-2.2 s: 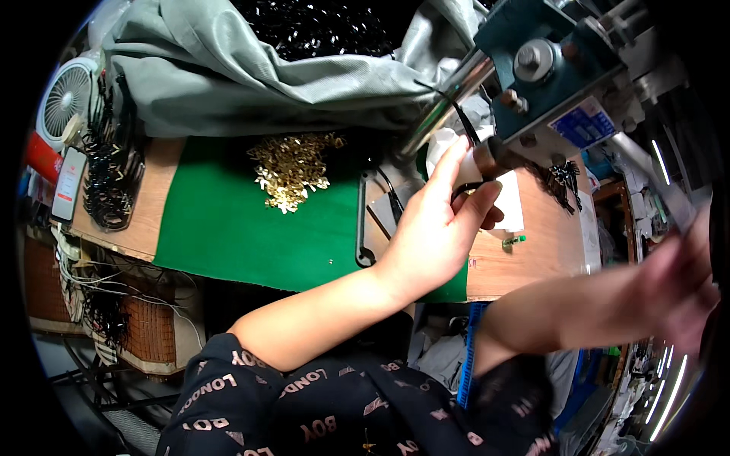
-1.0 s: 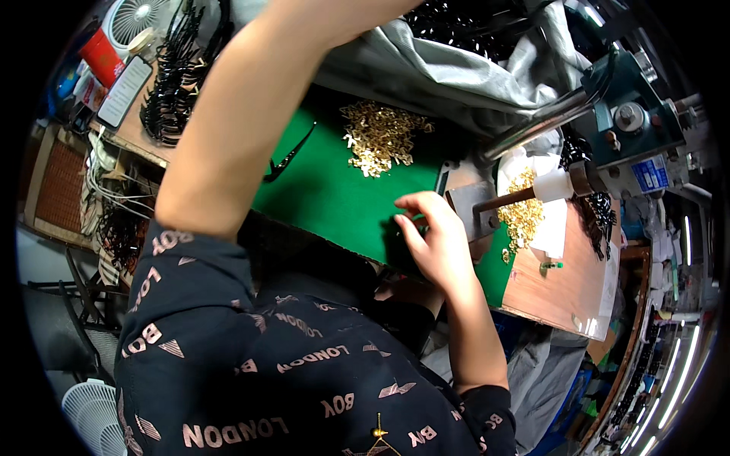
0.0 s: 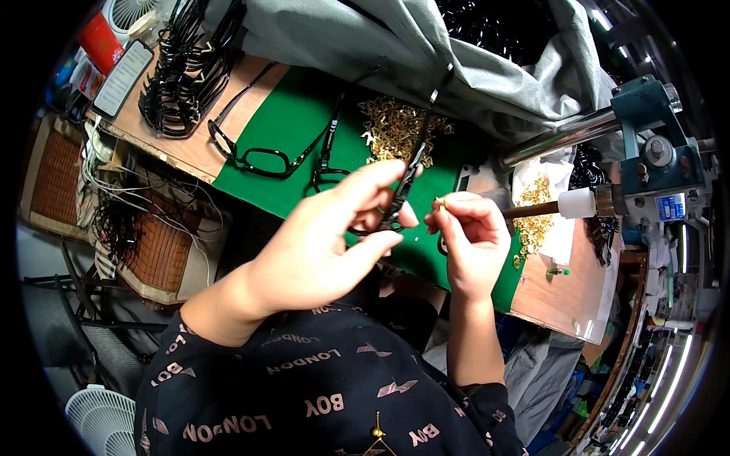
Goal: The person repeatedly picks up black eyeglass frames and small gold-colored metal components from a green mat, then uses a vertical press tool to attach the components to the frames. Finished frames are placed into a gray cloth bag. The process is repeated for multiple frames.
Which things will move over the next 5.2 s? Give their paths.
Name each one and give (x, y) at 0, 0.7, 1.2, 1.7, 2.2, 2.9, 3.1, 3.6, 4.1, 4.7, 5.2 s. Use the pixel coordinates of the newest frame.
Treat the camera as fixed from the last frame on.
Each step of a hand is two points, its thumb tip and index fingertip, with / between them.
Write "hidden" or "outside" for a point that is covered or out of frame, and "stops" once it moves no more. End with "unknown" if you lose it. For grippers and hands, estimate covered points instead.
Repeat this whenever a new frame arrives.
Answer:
black eyeglass frame: (365, 194) (410, 204) (433, 215) (405, 199) (438, 226) (470, 231) (502, 212) (574, 199) (542, 215) (424, 224) (392, 219)
small gold metal component: (438, 204) (453, 223) (461, 235) (451, 231) hidden hidden hidden hidden hidden hidden hidden
left hand: (391, 236)/(402, 159) (429, 244)/(445, 181) (438, 262)/(462, 195) (421, 248)/(458, 180) (431, 279)/(473, 219) (477, 251)/(493, 206) (520, 222)/(525, 173) (586, 228)/(594, 178) (556, 201)/(559, 158) (417, 203)/(426, 145) (436, 236)/(436, 203)
right hand: (437, 213)/(446, 206) (446, 230)/(461, 226) (442, 236)/(466, 224) (429, 238)/(452, 227) (436, 278)/(429, 236) (489, 264)/(465, 248) (506, 256)/(502, 241) (694, 270)/(698, 244) unknown

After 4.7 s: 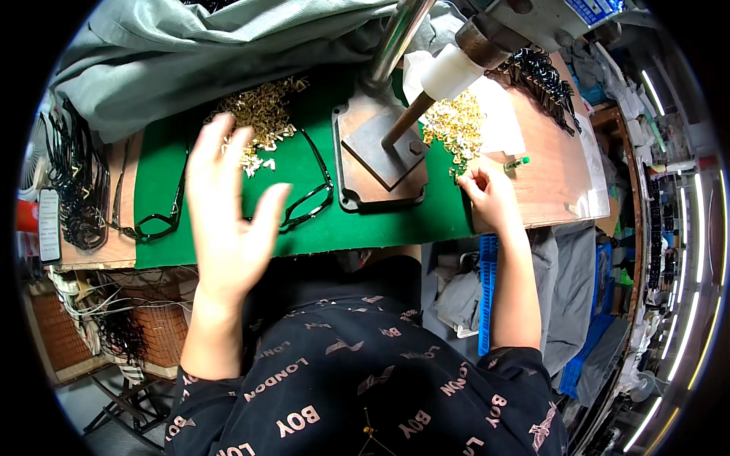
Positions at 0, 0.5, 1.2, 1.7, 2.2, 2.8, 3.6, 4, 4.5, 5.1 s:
black eyeglass frame: (291, 205) (274, 212) (283, 222) (291, 210) (277, 209) (278, 205) (406, 95) (145, 297) hidden hidden
small gold metal component: hidden hidden hidden (365, 204) (370, 210) (341, 207) hidden hidden hidden hidden
left hand: (276, 187)/(242, 130) (332, 201)/(313, 169) (337, 246)/(319, 176) (354, 222)/(343, 157) (336, 221)/(316, 141) (346, 230)/(318, 131) (497, 92)/(465, 60) (244, 229)/(190, 177) outside outside
right hand: (460, 180)/(465, 182) (457, 188)/(464, 184) (454, 201)/(462, 196) (363, 211)/(371, 208) (368, 220)/(367, 192) (339, 213)/(342, 191) unknown

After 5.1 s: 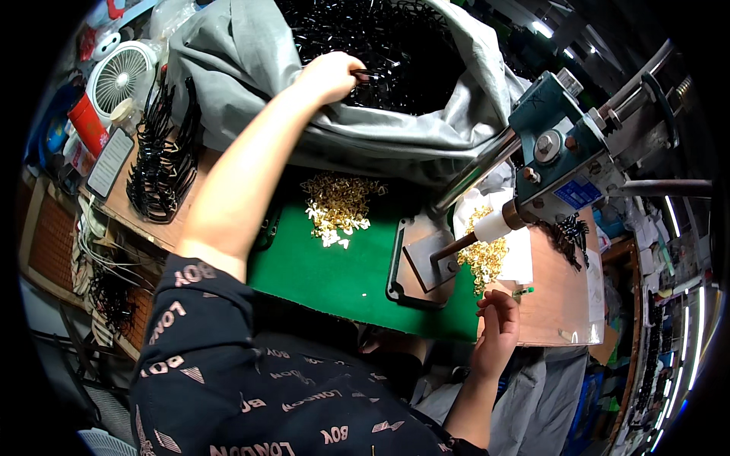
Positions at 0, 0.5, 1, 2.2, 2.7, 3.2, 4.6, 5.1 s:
black eyeglass frame: hidden (298, 229) (195, 249) (443, 270) (494, 225) (475, 230) (318, 275) hidden
metal press lever: (671, 187) (671, 187) (671, 187) (671, 187) (671, 187) hidden (640, 179) (640, 179)
left hand: (357, 87)/(368, 81) (221, 109)/(238, 51) (173, 262)/(200, 208) (446, 286)/(454, 240) (505, 240)/(509, 198) (486, 224)/(491, 192) (362, 304)/(367, 276) unknown
right hand: (486, 307)/(491, 293) (387, 262)/(389, 251) (350, 245)/(351, 241) (444, 307)/(437, 296) (621, 232)/(620, 205) unknown

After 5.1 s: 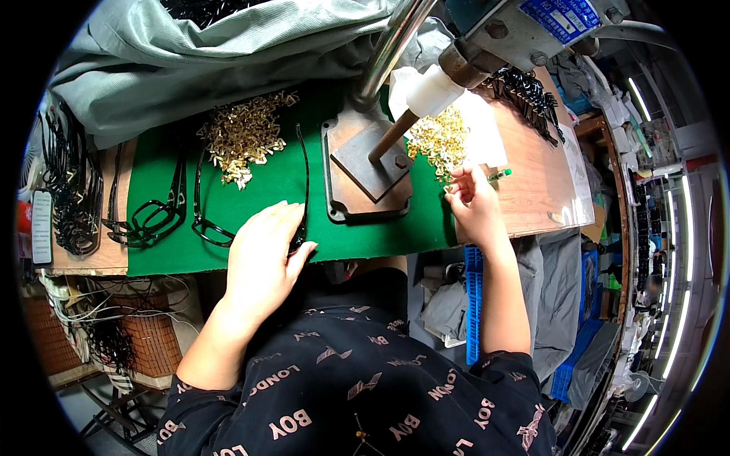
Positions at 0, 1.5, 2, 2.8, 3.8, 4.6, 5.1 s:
black eyeglass frame: hidden (284, 226) (288, 225) (344, 225) (364, 162) (202, 207) (157, 225)
small gold metal component: (453, 188) hidden (356, 238) (386, 217) hidden hidden hidden
right hand: (450, 195)/(453, 176) (430, 214)/(430, 210) (353, 253)/(358, 237) (373, 224)/(377, 228) (680, 153)/(677, 107) (521, 201)/(532, 177) (362, 223)/(357, 205)

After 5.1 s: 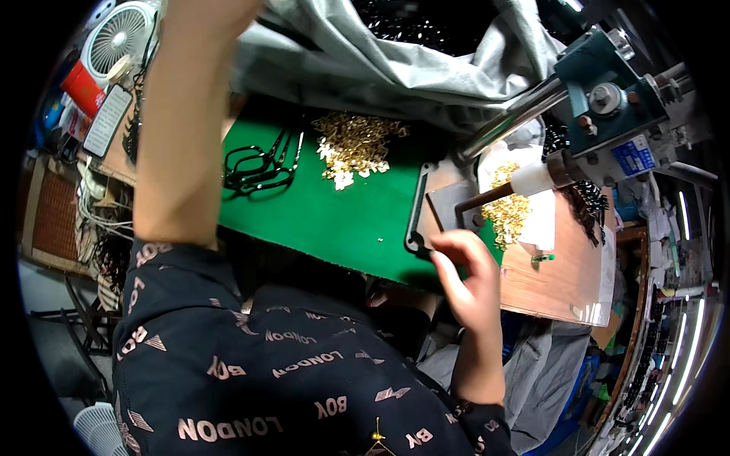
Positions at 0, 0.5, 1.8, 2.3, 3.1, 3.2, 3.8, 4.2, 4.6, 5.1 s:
black eyeglass frame: hidden (148, 194) (383, 204) (389, 203) (414, 230) (436, 219) (529, 183) (487, 201) (358, 215) (344, 217)
metal press lever: (698, 176) (698, 176) (698, 176) (698, 176) (698, 176) (698, 176) (686, 172) (677, 168) (681, 170) (688, 173)
right hand: (438, 257)/(440, 241) (372, 180)/(378, 172) (414, 239)/(420, 228) (419, 248)/(428, 226) (429, 267)/(425, 256) (452, 253)/(450, 242) unknown

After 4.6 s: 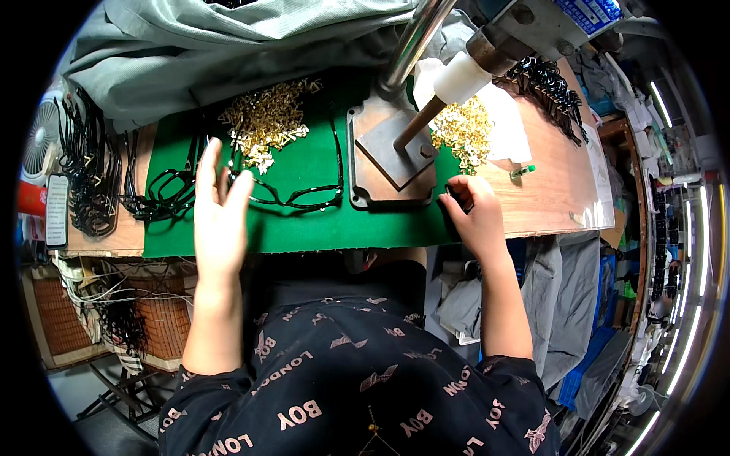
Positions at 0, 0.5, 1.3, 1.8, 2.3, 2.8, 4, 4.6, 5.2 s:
black eyeglass frame: (285, 196) (281, 202) (320, 208) (327, 202) (319, 203) (345, 212) (349, 218) hidden hidden
small gold metal component: hidden hidden (375, 214) (379, 211) (371, 195) hidden hidden hidden hidden
left hand: (240, 172)/(218, 139) (344, 216)/(336, 185) (365, 236)/(361, 161) (364, 226)/(355, 148) (363, 230)/(341, 132) (376, 253)/(377, 147) (364, 228)/(362, 132) (218, 168)/(210, 96) (287, 11)/outside
right hand: (445, 200)/(453, 187) (450, 196)/(455, 195) (376, 218)/(386, 207) (366, 225)/(377, 209) (377, 202)/(377, 185) (372, 217)/(386, 204) (698, 180)/(690, 128) (530, 179)/(537, 154) (448, 215)/(455, 186)

